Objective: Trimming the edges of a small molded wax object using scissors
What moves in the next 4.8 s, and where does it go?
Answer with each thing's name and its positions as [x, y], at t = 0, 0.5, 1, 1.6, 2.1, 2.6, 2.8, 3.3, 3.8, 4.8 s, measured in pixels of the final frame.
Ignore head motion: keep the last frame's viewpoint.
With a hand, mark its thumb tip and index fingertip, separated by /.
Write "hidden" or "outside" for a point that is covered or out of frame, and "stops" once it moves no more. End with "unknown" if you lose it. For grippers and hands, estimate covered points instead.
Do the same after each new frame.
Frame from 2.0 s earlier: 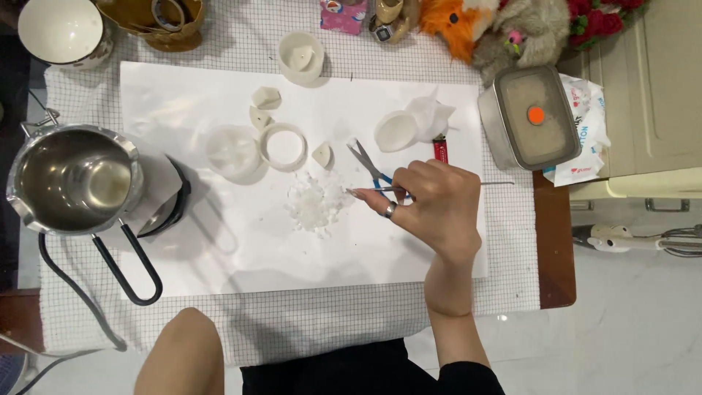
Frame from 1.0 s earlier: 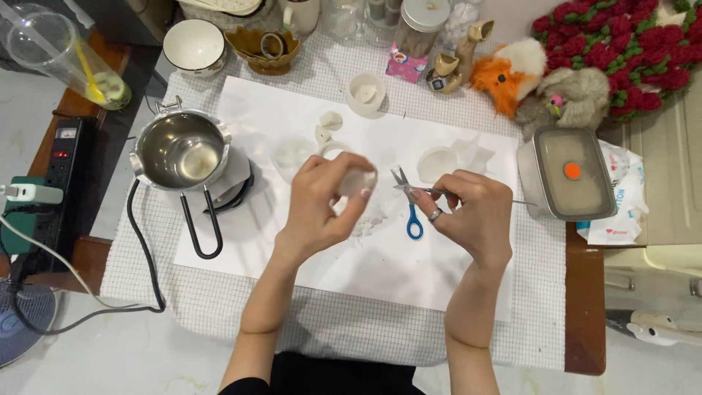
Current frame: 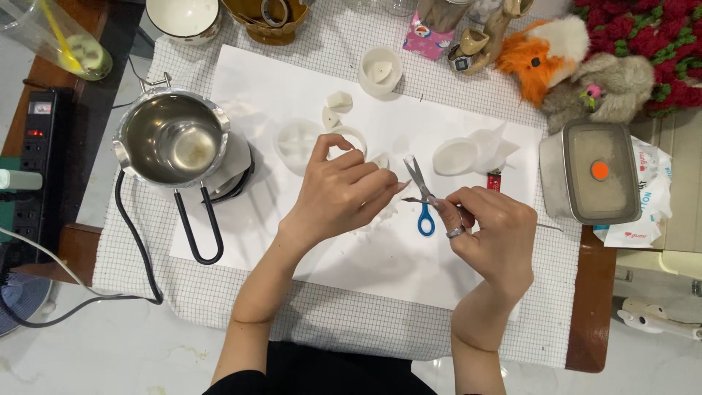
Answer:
thin metal carving tool: [428, 201] [451, 190] [439, 199] [438, 203] [431, 215] [399, 232] [401, 232] [396, 232] [391, 226] [391, 225]
small round white wax piece: [373, 184] [383, 185] [385, 157] [393, 181] [387, 197] [373, 203] [380, 211] [384, 215] [378, 213] [379, 221]
left hand: [396, 178]/[389, 185] [394, 190]/[401, 182] [401, 180]/[406, 120] [419, 203]/[422, 159] [376, 188]/[411, 196] [355, 171]/[394, 203] [365, 178]/[411, 220] [369, 179]/[407, 235] [358, 178]/[434, 199] [341, 212]/[411, 175]
right hand: [437, 195]/[449, 214] [463, 195]/[460, 195] [448, 202]/[443, 197] [453, 203]/[444, 196] [441, 217]/[443, 206] [404, 234]/[412, 219] [404, 232]/[403, 206] [401, 232]/[390, 201] [399, 229]/[389, 205] [396, 224]/[380, 207]

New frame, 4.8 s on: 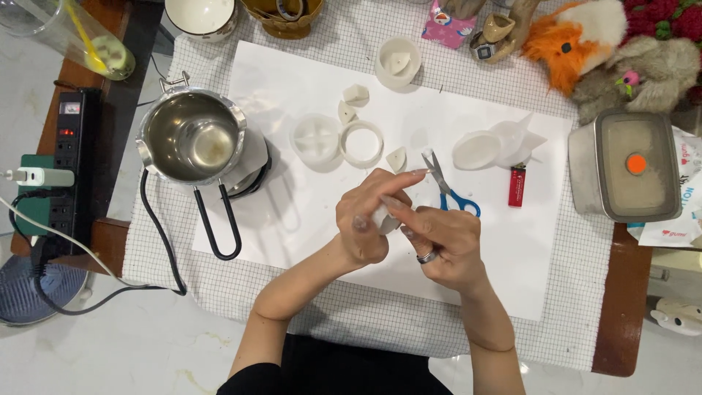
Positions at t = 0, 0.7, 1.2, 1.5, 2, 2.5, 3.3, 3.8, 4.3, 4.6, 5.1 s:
thin metal carving tool: [401, 223] [403, 213] [414, 201] [427, 219] [428, 221] [426, 213] [421, 228] [411, 228] [425, 221] [428, 224] [433, 222]
small round white wax piece: [387, 219] [389, 206] [399, 193] [402, 194] [419, 208] [414, 199] [404, 212] [385, 231] [401, 209] [415, 210] [412, 207]
left hand: [348, 210]/[421, 172] [364, 210]/[416, 152] [387, 213]/[396, 135] [395, 227]/[415, 159] [429, 235]/[439, 188] [427, 215]/[418, 183] [414, 252]/[428, 195] [421, 242]/[410, 221] [402, 235]/[427, 194] [427, 235]/[448, 195] [435, 229]/[447, 191]
right hand: [407, 221]/[390, 204] [409, 216]/[396, 193] [423, 207]/[407, 182] [431, 220]/[446, 181] [436, 224]/[456, 189] [433, 216]/[456, 181] [425, 227]/[422, 229] [415, 227]/[414, 239] [437, 220]/[435, 218] [435, 224]/[438, 224] [443, 219]/[447, 221]

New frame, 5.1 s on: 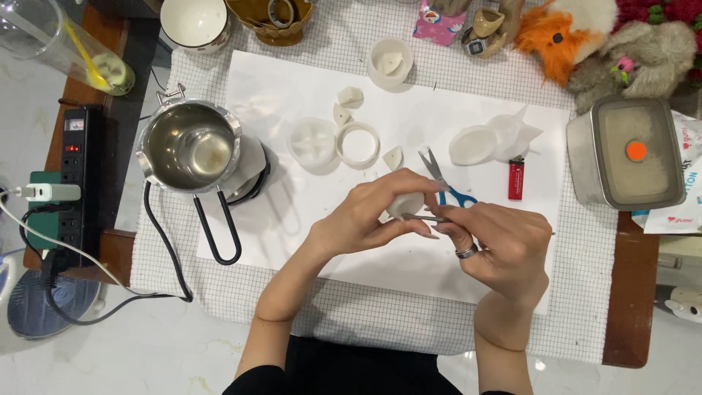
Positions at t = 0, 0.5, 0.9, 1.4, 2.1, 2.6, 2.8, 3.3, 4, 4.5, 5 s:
thin metal carving tool: [428, 218] [425, 229] [424, 228] [417, 224] [417, 215] [401, 211] [399, 209] [421, 217] [407, 222] [397, 217] [407, 202]
small round white wax piece: [406, 204] [408, 218] [407, 220] [398, 221] [397, 201] [384, 213] [380, 214] [397, 203] [388, 223] [378, 224] [388, 198]
left hand: [430, 225]/[438, 187] [437, 237]/[432, 209] [436, 235]/[432, 212] [432, 228]/[421, 207] [423, 217]/[412, 189] [415, 221]/[403, 198] [413, 222]/[398, 201] [417, 225]/[427, 176] [414, 231]/[409, 207] [408, 224]/[400, 205] [397, 227]/[405, 172]
right hand: [438, 215]/[442, 216] [437, 226]/[442, 223] [435, 223]/[437, 220] [425, 222]/[424, 218] [422, 217]/[422, 212] [409, 218]/[404, 211] [406, 216]/[400, 214] [427, 213]/[422, 209] [417, 217]/[412, 221] [396, 215]/[399, 226] [410, 203]/[404, 209]

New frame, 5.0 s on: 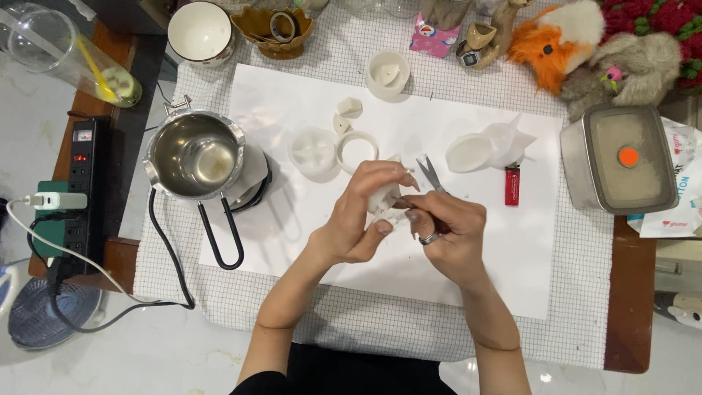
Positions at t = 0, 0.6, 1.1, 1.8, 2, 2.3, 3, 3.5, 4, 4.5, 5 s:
thin metal carving tool: [403, 205] [417, 220] [400, 221] [416, 201] [418, 212] [409, 217] [409, 228] [405, 222] [400, 216] [418, 207] [424, 219]
small round white wax piece: [384, 201] [397, 210] [383, 220] [401, 194] [399, 202] [401, 200] [392, 215] [387, 225] [373, 226] [401, 202] [405, 214]
left hand: [393, 229]/[400, 176] [415, 238]/[420, 186] [412, 231]/[402, 203] [410, 216]/[413, 160] [415, 220]/[415, 179] [419, 225]/[424, 162] [423, 248]/[424, 200] [417, 229]/[411, 206] [403, 224]/[394, 207] [420, 258]/[434, 177] [422, 238]/[431, 191]
right hand: [406, 206]/[400, 212] [424, 216]/[419, 216] [408, 219]/[403, 221] [423, 202]/[419, 210] [428, 210]/[422, 215] [418, 217]/[416, 218] [419, 223]/[416, 222] [418, 216]/[413, 219] [396, 218]/[393, 226] [427, 206]/[425, 205] [429, 216]/[429, 215]

